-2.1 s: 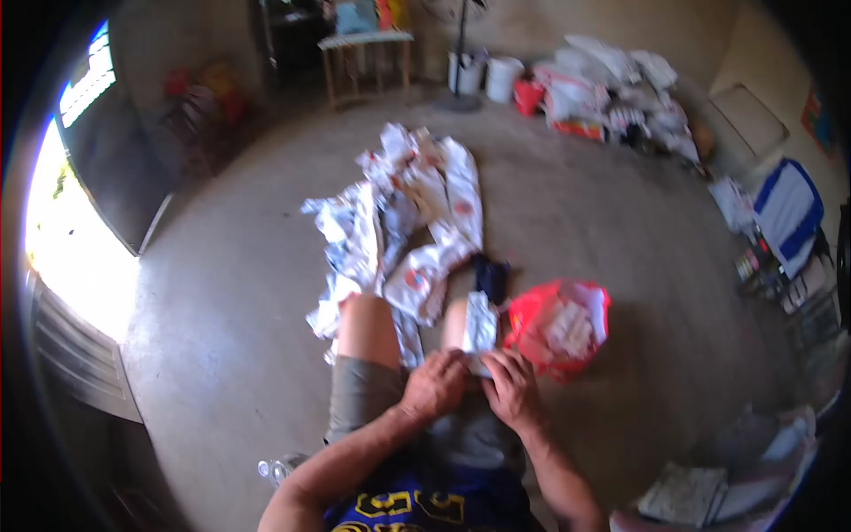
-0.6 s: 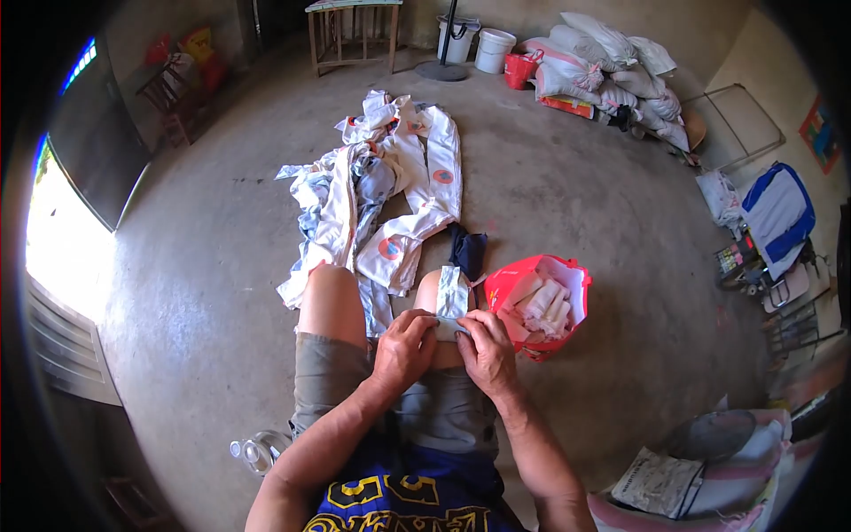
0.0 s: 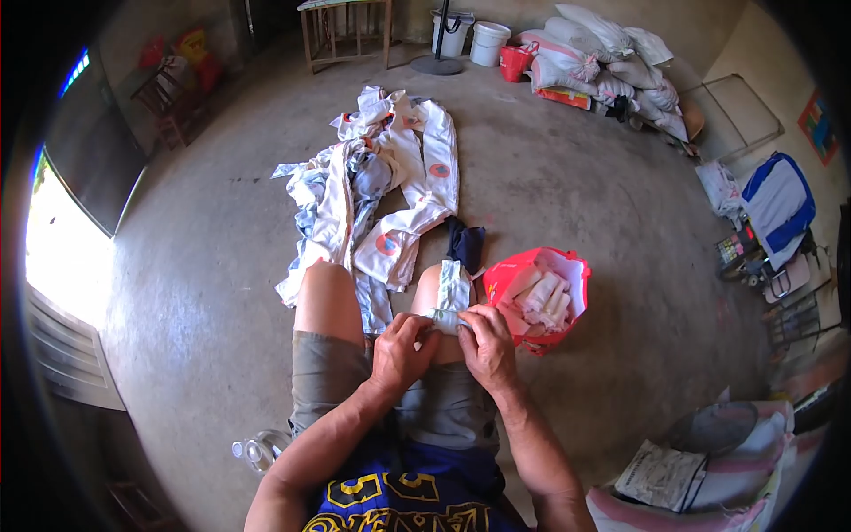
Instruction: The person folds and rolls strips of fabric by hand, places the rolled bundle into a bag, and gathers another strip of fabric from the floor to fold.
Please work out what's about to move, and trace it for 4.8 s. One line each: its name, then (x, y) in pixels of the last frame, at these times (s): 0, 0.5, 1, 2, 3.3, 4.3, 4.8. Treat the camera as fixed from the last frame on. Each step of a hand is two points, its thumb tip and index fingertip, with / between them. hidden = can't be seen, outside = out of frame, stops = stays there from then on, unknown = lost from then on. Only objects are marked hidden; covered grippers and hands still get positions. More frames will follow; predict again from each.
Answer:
left hand: (434, 337)/(426, 323) (433, 327)/(423, 319) (421, 322)/(421, 307) (441, 337)/(440, 319) (443, 330)/(437, 316) (440, 348)/(441, 331) (444, 333)/(442, 319)
right hand: (461, 327)/(464, 314) (460, 327)/(464, 315) (462, 328)/(466, 315) (469, 337)/(474, 320) (467, 329)/(471, 313) (464, 347)/(466, 333) (461, 324)/(467, 307)

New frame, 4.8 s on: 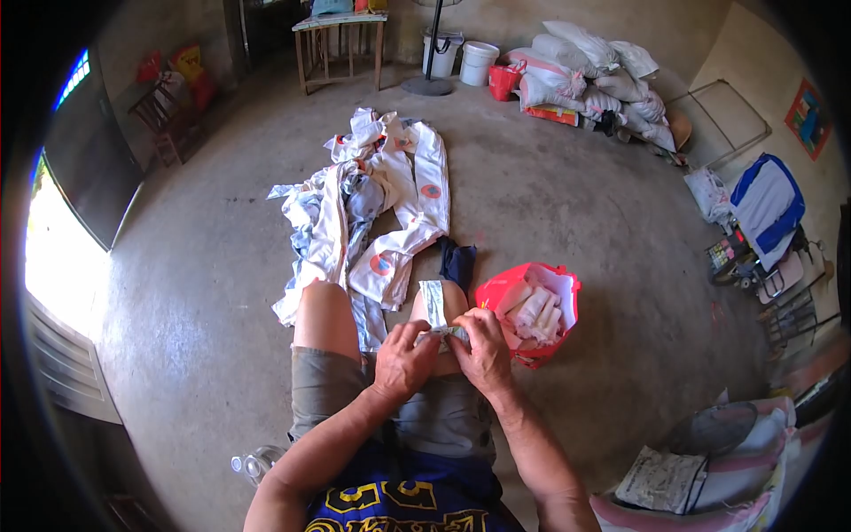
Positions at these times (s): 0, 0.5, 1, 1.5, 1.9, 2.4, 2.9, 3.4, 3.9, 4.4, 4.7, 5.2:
pale green patterned fabric strip: (437, 321) (436, 326) (432, 327) (432, 323) (393, 350) (383, 367) (372, 374) (384, 380) (381, 381) (370, 381) (370, 383) (370, 387)
left hand: (437, 346)/(435, 333) (439, 359)/(434, 346) (432, 348)/(426, 337) (440, 358)/(434, 340) (384, 359)/(390, 363) (377, 375)/(381, 373) (363, 375)/(374, 375) (370, 384)/(384, 373) (379, 395)/(377, 375) (371, 387)/(374, 378) (366, 392)/(374, 383) (368, 401)/(376, 384)
right hand: (454, 337)/(459, 321) (459, 355)/(457, 339) (450, 340)/(460, 321) (447, 338)/(457, 321) (403, 365)/(403, 338) (406, 382)/(400, 373) (399, 381)/(402, 377) (391, 381)/(392, 373) (390, 378)/(390, 370) (383, 388)/(381, 373) (389, 390)/(393, 382) (385, 390)/(389, 381)

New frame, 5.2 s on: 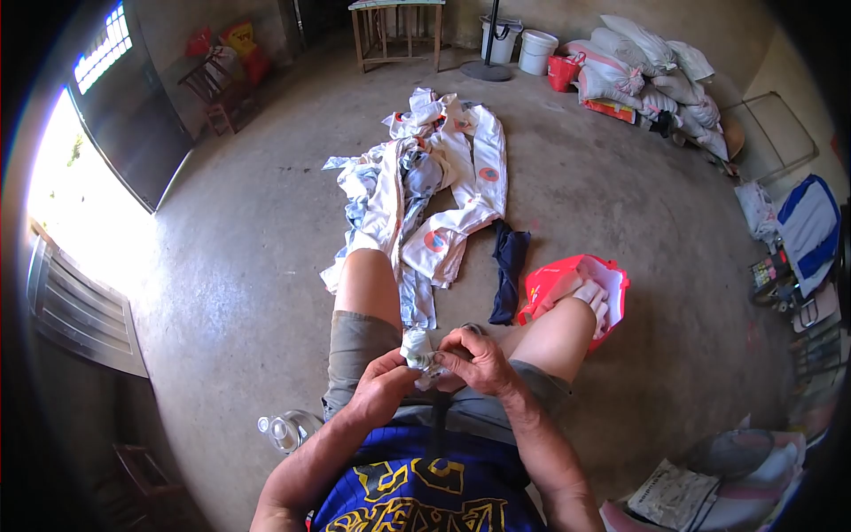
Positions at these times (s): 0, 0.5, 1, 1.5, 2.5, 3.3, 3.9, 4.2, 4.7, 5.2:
left hand: (417, 370)/(426, 354) (412, 365)/(426, 356) (418, 362)/(426, 357) (407, 363)/(411, 353) (417, 367)/(426, 356) (407, 376)/(422, 361) (414, 372)/(424, 359) (412, 371)/(419, 358) (400, 370)/(412, 353) (390, 354)/(406, 352)
right hand: (436, 360)/(441, 351) (436, 363)/(442, 353) (433, 360)/(437, 352) (438, 371)/(439, 366) (429, 366)/(431, 356) (439, 363)/(440, 355) (426, 363)/(431, 355) (434, 371)/(432, 362) (440, 373)/(439, 369) (430, 368)/(432, 363)

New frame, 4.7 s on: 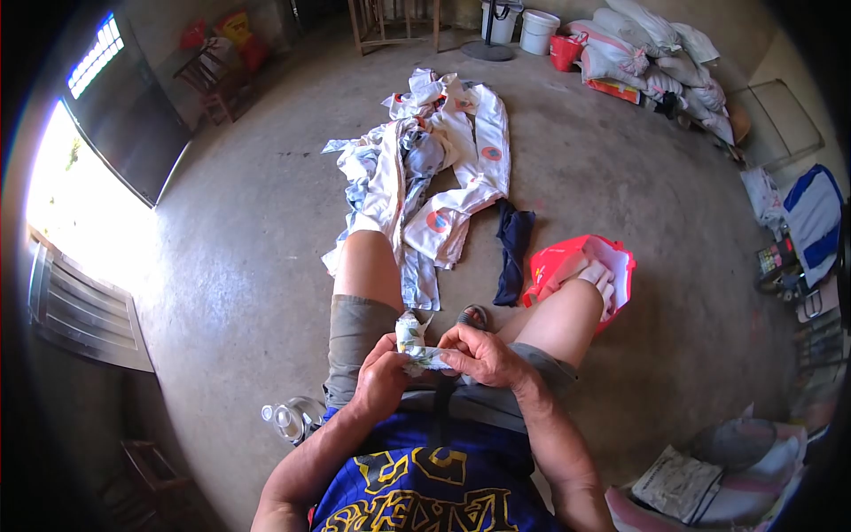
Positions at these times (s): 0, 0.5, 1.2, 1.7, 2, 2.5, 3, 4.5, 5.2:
left hand: (401, 355)/(413, 337) (390, 339)/(407, 336) (393, 342)/(413, 329) (405, 342)/(420, 339) (400, 342)/(408, 337) (399, 343)/(410, 338) (393, 348)/(406, 327) (399, 356)/(409, 342) (410, 355)/(415, 343)
right hand: (442, 358)/(441, 354) (431, 353)/(433, 348) (432, 345)/(433, 339) (423, 344)/(423, 337) (420, 345)/(424, 340) (443, 353)/(440, 347) (443, 356)/(444, 354) (429, 340)/(428, 336) (424, 343)/(425, 338)

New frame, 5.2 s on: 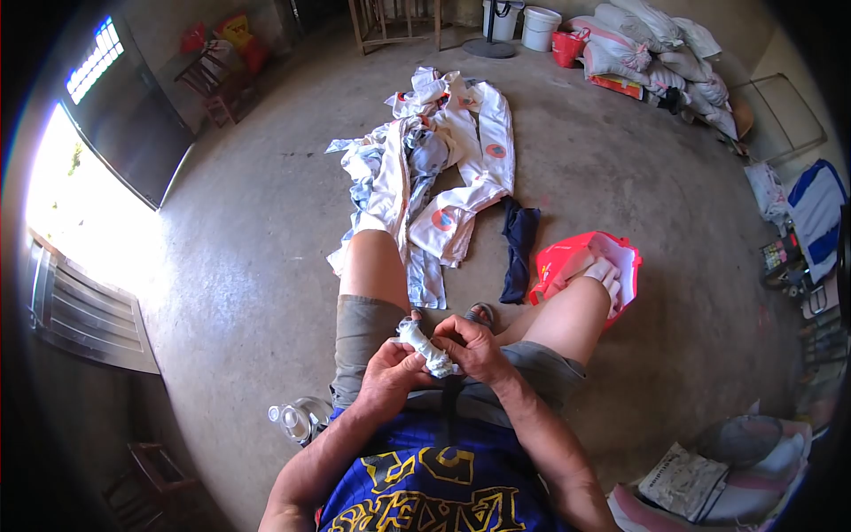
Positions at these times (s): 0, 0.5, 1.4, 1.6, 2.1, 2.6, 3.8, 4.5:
left hand: (417, 355)/(422, 342) (401, 346)/(414, 341) (409, 353)/(424, 336) (414, 350)/(423, 336) (413, 348)/(420, 349) (404, 346)/(415, 339) (417, 351)/(420, 352) (409, 350)/(426, 342)
right hand: (431, 343)/(432, 337) (438, 342)/(436, 337) (436, 346)/(436, 341) (432, 343)/(433, 337) (430, 343)/(435, 336) (458, 347)/(456, 344) (435, 340)/(440, 335) (461, 343)/(463, 342)

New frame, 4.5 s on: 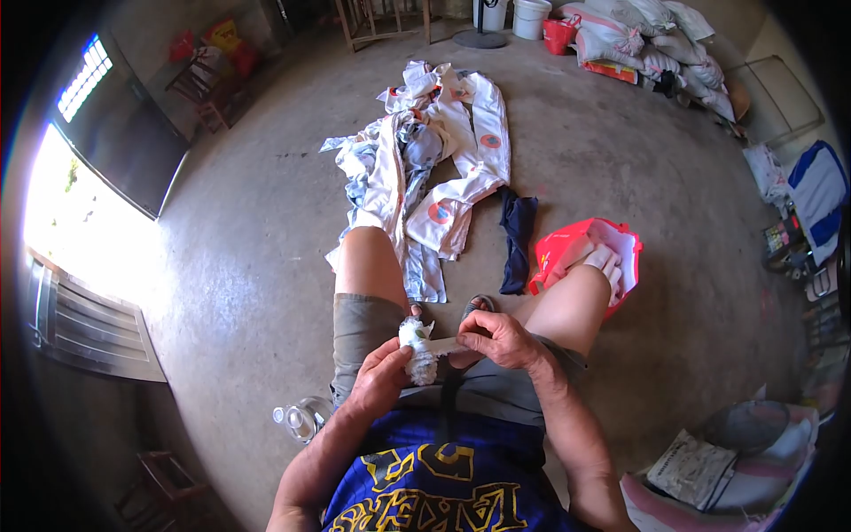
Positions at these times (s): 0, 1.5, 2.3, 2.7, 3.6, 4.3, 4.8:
pale green patterned fabric strip: (419, 351) (413, 348) (424, 342) (413, 340) (415, 338) (432, 348) (483, 339)
left hand: (405, 347)/(422, 337) (407, 344)/(419, 341) (409, 344)/(415, 336) (410, 343)/(417, 336) (422, 355)/(420, 338) (440, 364)/(440, 344) (472, 364)/(467, 327)
right hand: (458, 338)/(459, 336) (453, 348)/(450, 342) (430, 339)/(434, 331) (432, 337)/(434, 333) (429, 351)/(428, 334) (449, 361)/(453, 323) (502, 352)/(501, 332)

